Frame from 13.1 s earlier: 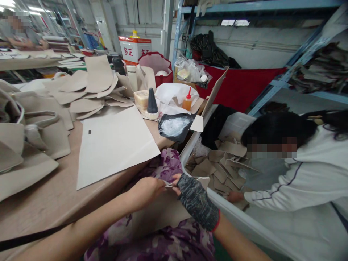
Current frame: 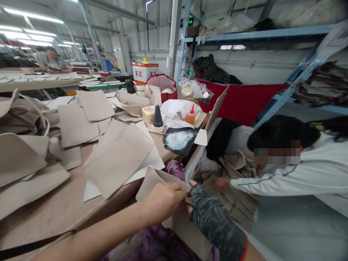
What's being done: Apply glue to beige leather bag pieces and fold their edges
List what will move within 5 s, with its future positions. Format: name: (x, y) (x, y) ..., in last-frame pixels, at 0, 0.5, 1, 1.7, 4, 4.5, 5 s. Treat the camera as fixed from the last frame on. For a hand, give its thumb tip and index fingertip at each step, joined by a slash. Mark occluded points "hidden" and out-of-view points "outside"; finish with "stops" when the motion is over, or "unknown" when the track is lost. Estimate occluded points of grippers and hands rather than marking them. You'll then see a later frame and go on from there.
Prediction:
beige leather bag piece: (175, 214) (180, 203) (183, 202) (182, 203) (199, 198) hidden hidden
beige leather bag piece: (120, 159) (120, 159) (120, 159) (120, 159) (120, 159) (125, 156) (127, 165)
left hand: (183, 201)/(179, 203) (157, 177)/(162, 172) (161, 185)/(164, 187) (175, 185)/(175, 189) (164, 172)/(166, 161) (128, 153)/(122, 143) (121, 146)/(119, 146)
right hand: (189, 200)/(186, 190) (203, 198)/(196, 190) (202, 188)/(200, 184) (198, 187)/(195, 185) (229, 202)/(224, 194) (166, 174)/(163, 169) (151, 161)/(147, 161)

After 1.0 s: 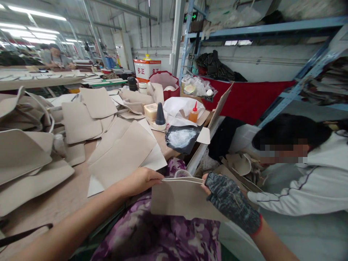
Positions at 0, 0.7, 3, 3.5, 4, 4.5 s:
beige leather bag piece: (185, 199) (183, 200) (200, 195) hidden hidden hidden
beige leather bag piece: (122, 154) (122, 154) (122, 154) (126, 153) (129, 162) (155, 179)
left hand: (163, 182)/(165, 184) (176, 182)/(176, 186) (165, 169)/(168, 158) (129, 151)/(123, 140) (122, 143)/(121, 143) (146, 152)/(144, 153)
right hand: (204, 186)/(201, 181) (200, 185)/(196, 182) (231, 199)/(226, 192) (168, 171)/(165, 166) (153, 158)/(149, 159) (181, 167)/(176, 170)

